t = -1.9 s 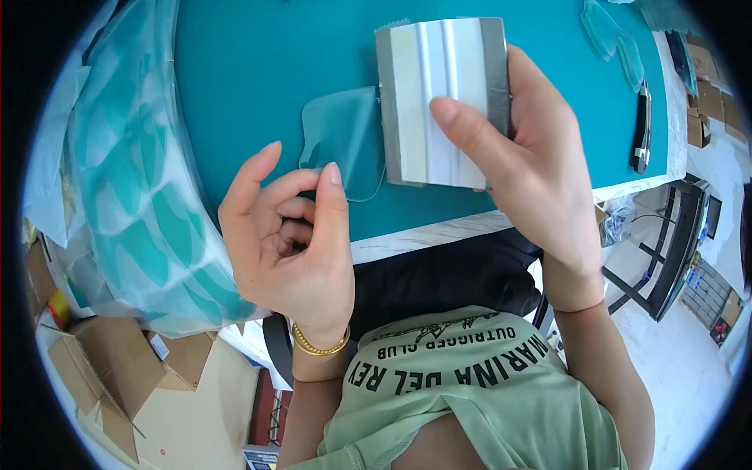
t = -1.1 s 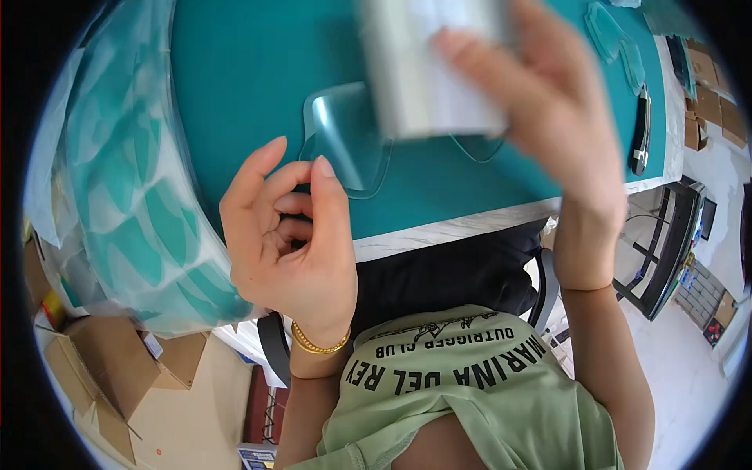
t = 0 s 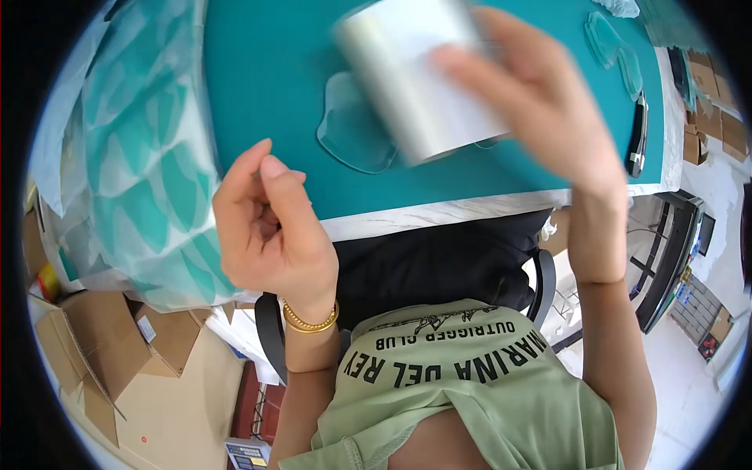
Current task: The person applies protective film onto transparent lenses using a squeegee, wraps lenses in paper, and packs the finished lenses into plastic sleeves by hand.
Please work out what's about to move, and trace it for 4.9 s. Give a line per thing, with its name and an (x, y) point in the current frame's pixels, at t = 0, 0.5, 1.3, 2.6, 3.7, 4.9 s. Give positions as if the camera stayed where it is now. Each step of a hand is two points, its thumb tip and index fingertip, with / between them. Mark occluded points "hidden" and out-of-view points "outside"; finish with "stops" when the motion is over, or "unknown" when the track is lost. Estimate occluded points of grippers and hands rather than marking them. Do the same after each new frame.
silver squeegee: (421, 73) (590, 81) (590, 87) (400, 72) (562, 78) (562, 78)
clear goggle lens: (367, 117) (367, 117) (367, 117) (367, 117) (557, 34) (624, 50)
lens-shaped protective film: (362, 120) (362, 120) (362, 120) (362, 120) (583, 44) hidden
left hand: (270, 159)/(259, 145) (275, 157)/(273, 135) (335, 187)/(345, 165) (327, 183)/(336, 168) (254, 284)/(303, 217) unknown
right hand: (444, 62)/(435, 48) (475, 95)/(462, 46) (592, 93)/(581, 86) (446, 104)/(457, 100) (616, 87)/(621, 55) unknown

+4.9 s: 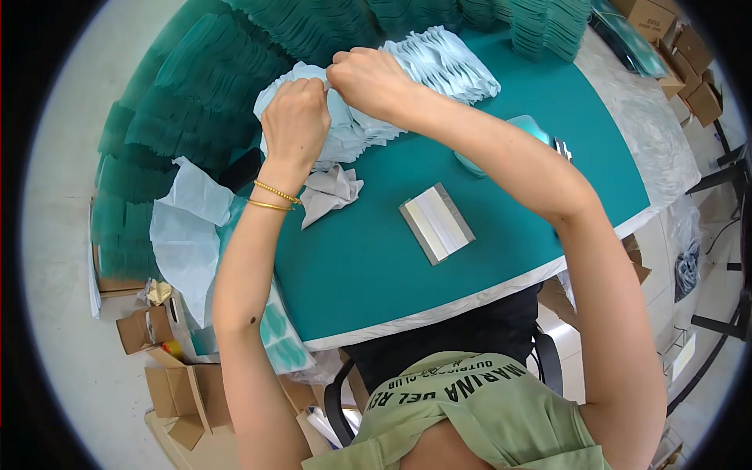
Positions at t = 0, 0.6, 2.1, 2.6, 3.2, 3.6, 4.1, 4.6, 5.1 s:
clear goggle lens: hidden hidden hidden (348, 271) (360, 254) stops
lens-shaped protective film: hidden hidden hidden hidden hidden hidden (221, 310) (261, 334) (320, 364)
pale blue tissue sheet: (331, 100) (356, 72) hidden hidden hidden hidden hidden hidden hidden
clear plastic film sheet: (273, 323) (273, 323) (273, 323) (240, 331) (255, 325) (255, 318) (267, 310) (258, 279) (256, 299)
left hand: (323, 92)/(316, 99) (282, 127)/(271, 131) unknown
right hand: (345, 83)/(342, 81) (403, 26)/(408, 20) unknown

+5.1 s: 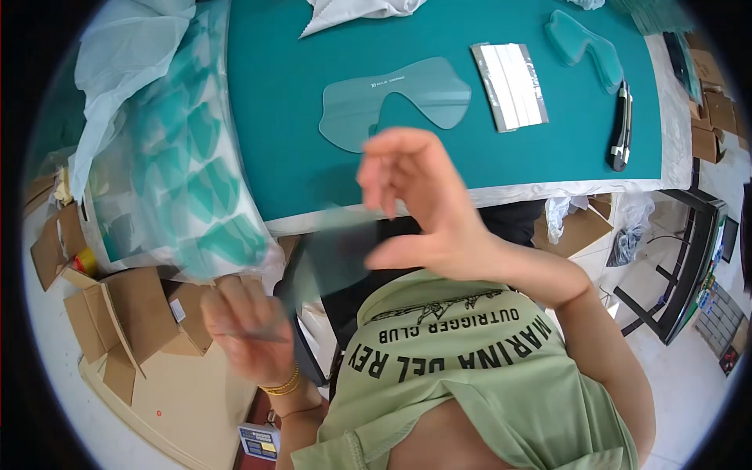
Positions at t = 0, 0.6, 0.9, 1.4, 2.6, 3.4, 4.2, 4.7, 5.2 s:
silver squeegee: (510, 87) (510, 87) (510, 87) (510, 87) (510, 87) (510, 87) (518, 79) (503, 82) (465, 77)
lens-shaped protective film: (323, 268) (367, 240) (427, 236) (399, 154) (396, 90) (397, 87) stops
left hand: (223, 339)/(226, 322) (339, 254)/(319, 249) (349, 242)/(332, 244) (317, 164)/(308, 156) (331, 107)/(309, 94) (333, 109)/(311, 93) (332, 109)/(313, 93) (331, 108)/(312, 93) (347, 95)/(323, 71)
right hand: (363, 274)/(367, 155) (474, 220)/(469, 135) (463, 206)/(454, 141) (476, 134)/(474, 132) (464, 83)/(466, 95) (461, 85)/(466, 95) (502, 77)/(530, 67) (496, 79)/(529, 77) (474, 78)/(498, 78)

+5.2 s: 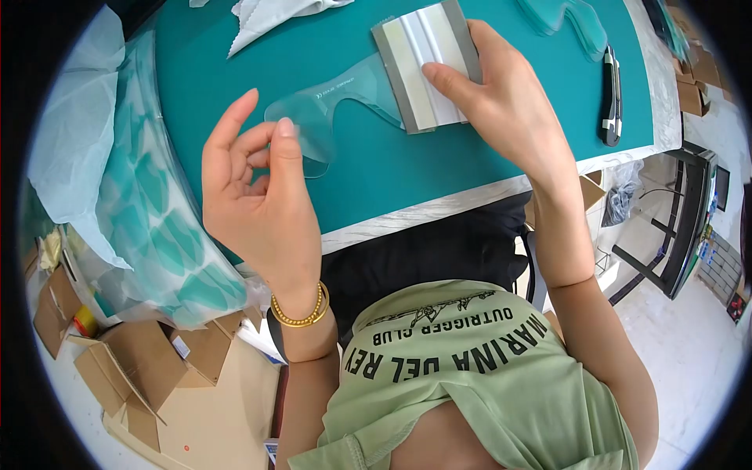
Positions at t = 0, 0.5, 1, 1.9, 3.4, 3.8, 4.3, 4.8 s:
silver squeegee: (428, 66) (370, 59) (354, 63) (341, 59) (500, 86) stops
clear goggle lens: (348, 94) (348, 94) (348, 94) (348, 94) (348, 94) (314, 121) outside (630, 20)
lens-shaped protective film: (341, 96) (318, 110) (304, 122) (302, 125) (344, 95) (318, 120) outside hidden
left hand: (283, 122)/(250, 99) (268, 132)/(235, 111) (265, 150)/(243, 133) (263, 150)/(243, 133) (218, 197)/(202, 174) (147, 195)/(133, 159) unknown
right hand: (437, 68)/(467, 61) (395, 52)/(415, 41) (359, 59)/(380, 46) (341, 50)/(362, 36) (507, 69)/(517, 46) (366, 99)/(350, 78) (584, 15)/outside unknown

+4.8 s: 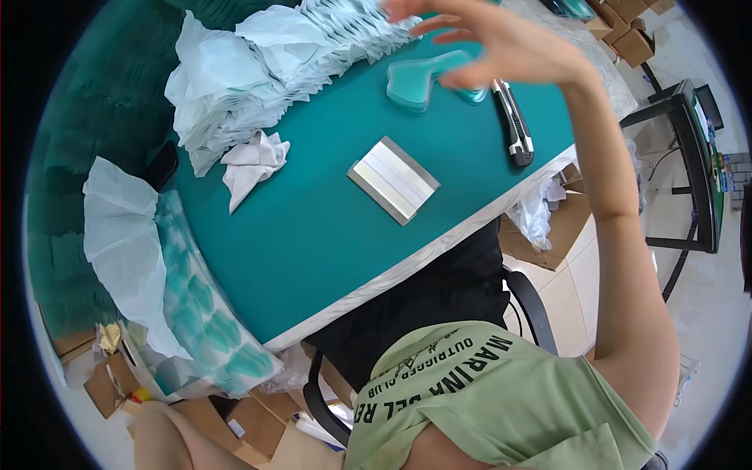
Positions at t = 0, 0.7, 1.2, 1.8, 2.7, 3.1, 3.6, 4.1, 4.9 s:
clear goggle lens: hidden hidden hidden hidden hidden outside (257, 171) (325, 223) (316, 241)
pale blue tissue sheet: (264, 45) (264, 45) (264, 45) (309, 4) (319, 1) (280, 17) (291, 11) (536, 91) hidden

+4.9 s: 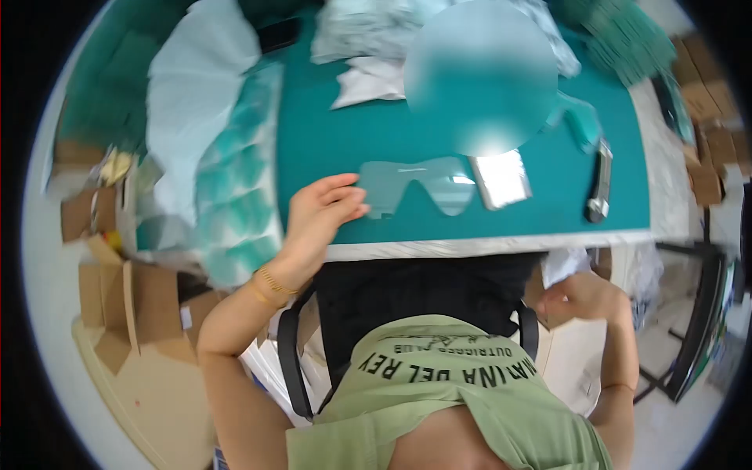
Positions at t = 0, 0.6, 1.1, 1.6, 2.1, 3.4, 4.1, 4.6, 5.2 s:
clear goggle lens: (415, 177) (382, 176) (399, 175) stops
pale blue tissue sheet: (197, 94) (197, 94) (197, 94) (197, 94) (197, 94) (143, 204) (573, 263) (567, 254) hidden
clear plastic film sheet: (237, 182) (237, 182) (237, 182) (237, 182) (237, 182) (237, 182) (237, 182) (222, 194) (238, 182)
left hand: (359, 194)/(355, 180) (326, 244)/(328, 229) (336, 246)/(330, 245) (334, 231)/(321, 203) (195, 247)/(190, 239) (147, 205)/(162, 185) (198, 279)/(195, 274) (180, 253)/(177, 261) (199, 215)/(189, 215)
right hand: (542, 309)/(549, 298) (413, 170)/(396, 159) (458, 135)/(465, 129) (464, 242)/(474, 240) (413, 203)/(420, 197) (159, 231)/(128, 203) (589, 267)/(597, 253) (542, 257)/(543, 256) (455, 338)/(450, 323)

